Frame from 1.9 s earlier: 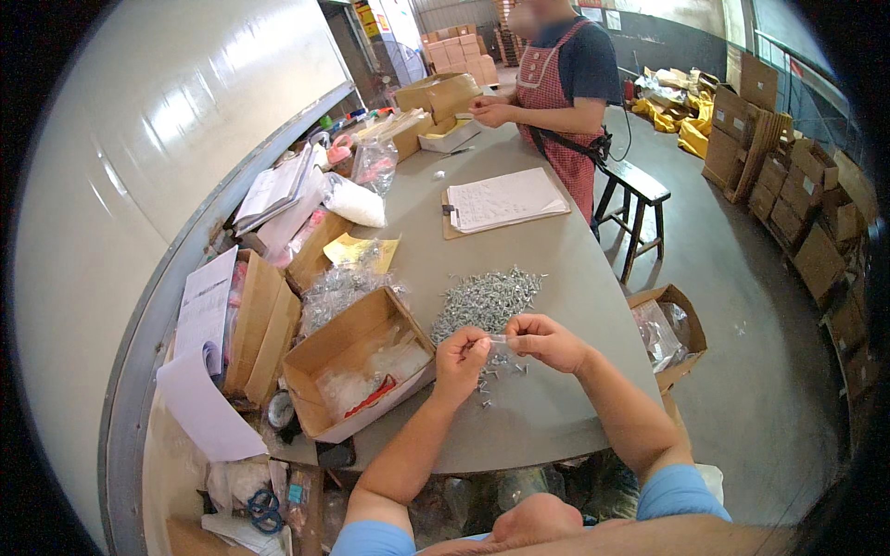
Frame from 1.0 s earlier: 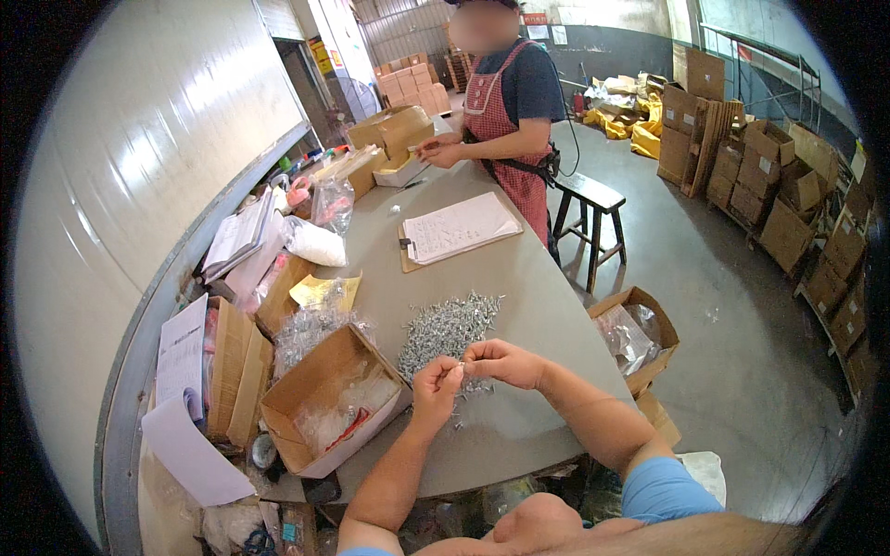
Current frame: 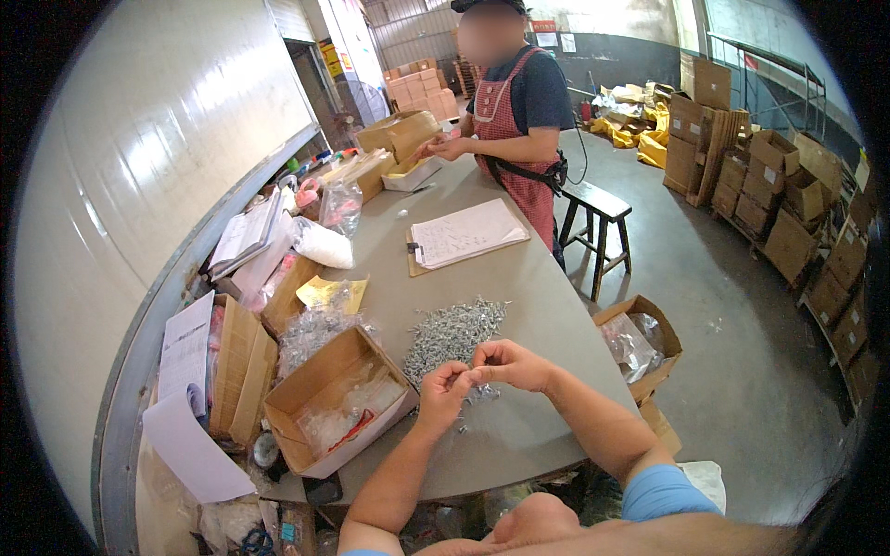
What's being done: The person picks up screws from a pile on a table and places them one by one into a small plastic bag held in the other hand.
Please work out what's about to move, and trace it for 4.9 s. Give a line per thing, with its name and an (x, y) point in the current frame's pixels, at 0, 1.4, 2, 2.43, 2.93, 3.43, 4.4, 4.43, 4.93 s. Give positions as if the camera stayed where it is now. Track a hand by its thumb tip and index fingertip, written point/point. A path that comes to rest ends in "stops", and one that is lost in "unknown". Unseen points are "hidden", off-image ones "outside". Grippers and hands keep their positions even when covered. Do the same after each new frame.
small clear plastic bag: (476, 384) (483, 381) (489, 378) (493, 376) hidden hidden hidden hidden hidden
small clear plastic bag: hidden hidden hidden hidden hidden hidden (355, 360) (357, 362) (427, 510)
left hand: (466, 373)/(468, 377) (470, 374)/(471, 378) (481, 380)/(481, 386) (488, 386)/(486, 395) (339, 324)/(344, 329) (375, 384)/(370, 375) (355, 364)/(353, 354) (357, 366)/(354, 356) (415, 493)/(423, 490)
right hand: (473, 373)/(480, 375) (478, 362)/(480, 372) (478, 356)/(481, 366) (485, 343)/(490, 357) (496, 351)/(500, 344) (461, 404)/(457, 359) (482, 448)/(476, 406) stops

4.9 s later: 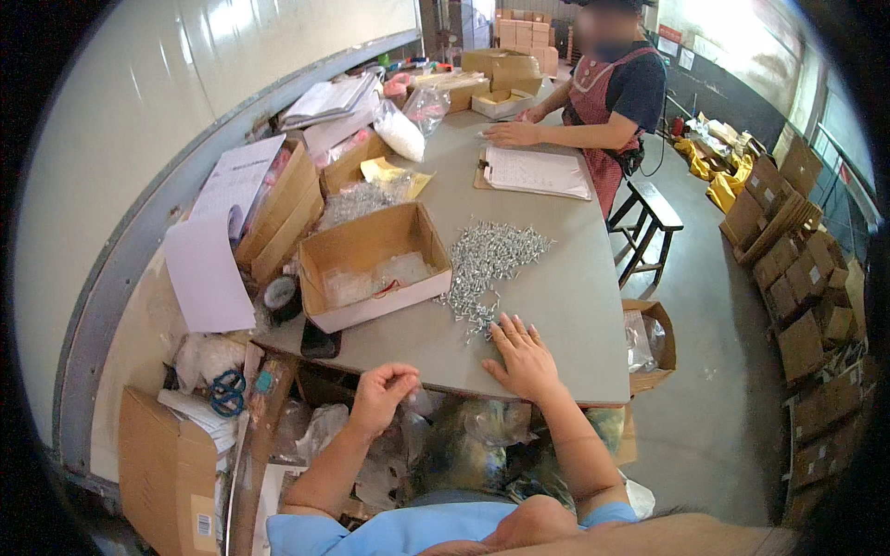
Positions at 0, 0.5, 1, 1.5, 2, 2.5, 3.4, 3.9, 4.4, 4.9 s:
small clear plastic bag: (416, 396) (445, 454) (487, 461) (505, 463) (512, 462) stops
clear plastic funnel: (496, 420) (496, 420) (496, 420) (497, 426) (503, 428) (504, 426) (508, 428) stops
small bunch of silver screws: hidden (520, 349) (508, 365) (508, 365) (522, 389) hidden hidden hidden hidden hidden
left hand: (412, 375)/(419, 375) (443, 439)/(440, 443) (483, 465)/(478, 464) (516, 463)/(516, 448) (520, 462)/(520, 447) stops
right hand: (488, 364)/(497, 324) (514, 371)/(522, 333) (503, 375)/(502, 351) (503, 373)/(508, 355) (512, 384)/(516, 379) (488, 354)/(492, 341) (489, 342)/(490, 328) (493, 345)/(494, 337) (509, 354)/(511, 348) (494, 362)/(491, 350)

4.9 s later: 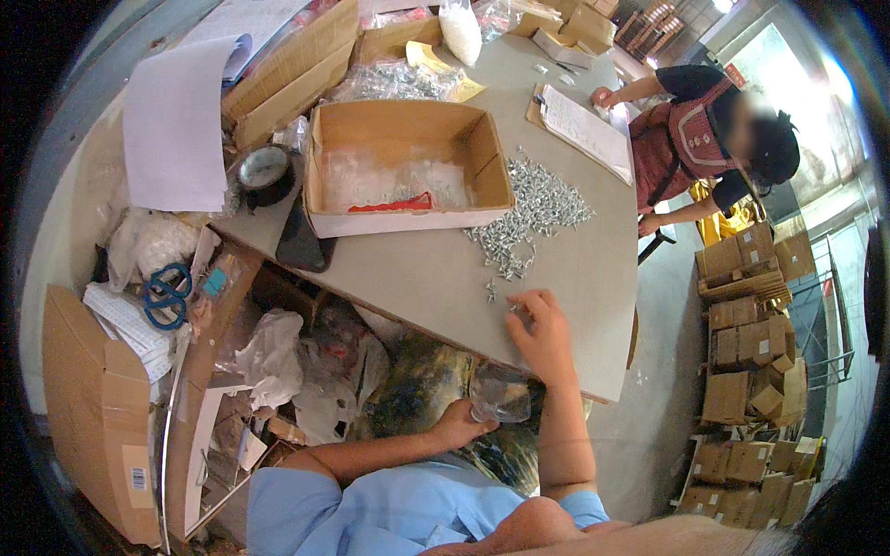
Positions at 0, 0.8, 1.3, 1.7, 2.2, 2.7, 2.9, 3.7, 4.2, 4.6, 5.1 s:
small clear plastic bag: (485, 423) (482, 423) (483, 421) (480, 422) (458, 427) (427, 434) (445, 423) (485, 396) hidden hidden hidden
clear plastic funnel: (499, 393) (498, 395) (500, 396) (495, 394) (479, 390) (498, 390) stops
left hand: (498, 424)/(495, 413) (495, 424)/(490, 414) (495, 424)/(493, 413) (493, 425)/(494, 412) (485, 410)/(473, 402) (431, 454)/(443, 423) (453, 447)/(465, 409) (483, 380)/(472, 376) (447, 136)/(446, 126) (428, 155)/(428, 146) (432, 148)/(434, 131)
right hand: (512, 323)/(512, 308) (511, 352)/(506, 343) (503, 291)/(505, 282) (487, 330)/(491, 324) (502, 359)/(505, 353) (448, 445)/(439, 432) (457, 451)/(457, 438) (497, 405)/(503, 399) (505, 350)/(512, 334) (473, 264)/(481, 230) unknown

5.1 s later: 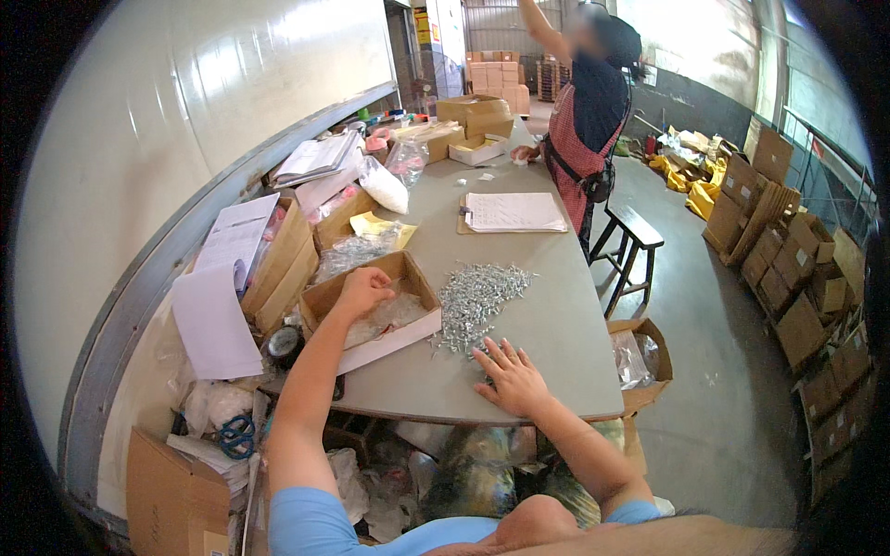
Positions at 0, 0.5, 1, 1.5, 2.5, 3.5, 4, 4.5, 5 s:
small clear plastic bag: hidden (383, 293) (417, 368) (435, 435) (490, 487) (511, 482) stops
small bunch of silver screws: hidden (481, 371) (482, 366) (484, 363) (502, 380) (508, 433) hidden hidden hidden
left hand: (389, 294)/(385, 281) (382, 285)/(373, 277) (415, 366)/(409, 368) (433, 420)/(429, 424) (488, 495)/(481, 487) (524, 479)/(523, 468) stops

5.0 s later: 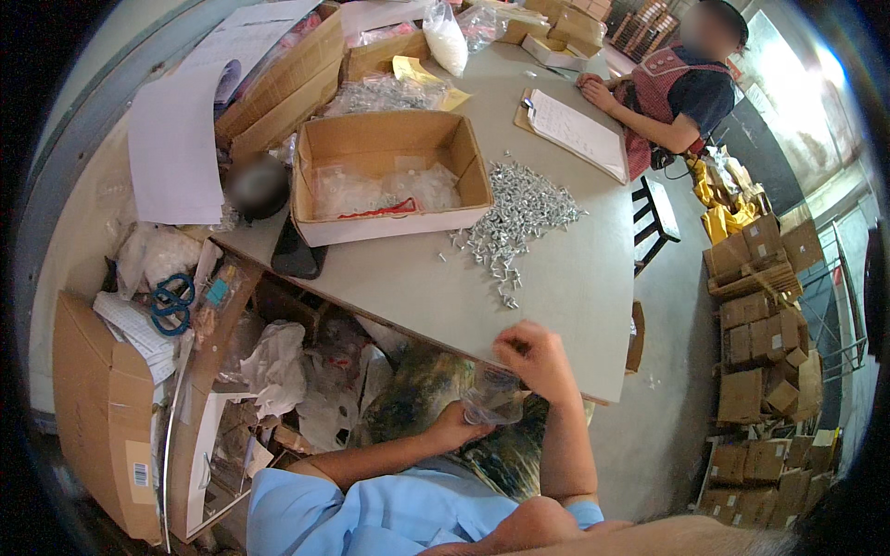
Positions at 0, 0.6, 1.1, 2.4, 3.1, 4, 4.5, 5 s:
small clear plastic bag: (477, 424) (480, 424) hidden (434, 430) (477, 411) (418, 87) hidden hidden
clear plastic funnel: (492, 396) (494, 398) (496, 398) (476, 381) stops
left hand: (493, 423)/(491, 419) (494, 429)/(494, 416) (496, 426)/(496, 414) (429, 455)/(446, 419) (470, 404)/(464, 400) (420, 100)/(411, 95) (399, 221)/(418, 192) (386, 202)/(392, 195)
right hand: (503, 347)/(504, 334) (506, 333)/(509, 328) (522, 288)/(528, 285) (453, 455)/(448, 439) (484, 418)/(490, 406) (506, 371)/(512, 360) (481, 254)/(487, 218) (494, 296)/(511, 256)

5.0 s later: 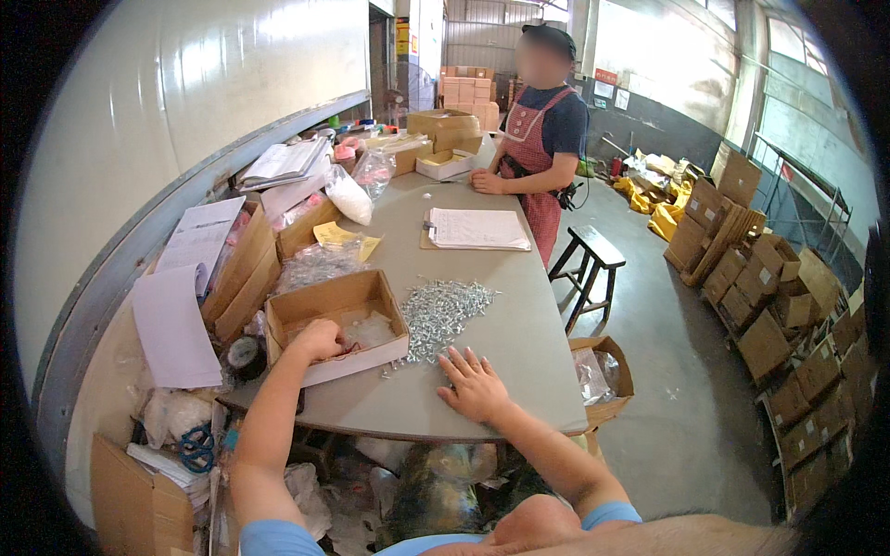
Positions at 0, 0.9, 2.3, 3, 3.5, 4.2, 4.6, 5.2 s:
small clear plastic bag: hidden hidden hidden (336, 333) (337, 313) (349, 361) (382, 439) (463, 499)
left hand: (337, 349)/(340, 342) (330, 342)/(329, 335) (318, 329)/(322, 314) (324, 332)/(318, 330) (323, 308)/(324, 304) (355, 338)/(345, 349) (387, 437)/(378, 438) (469, 508)/(459, 502)

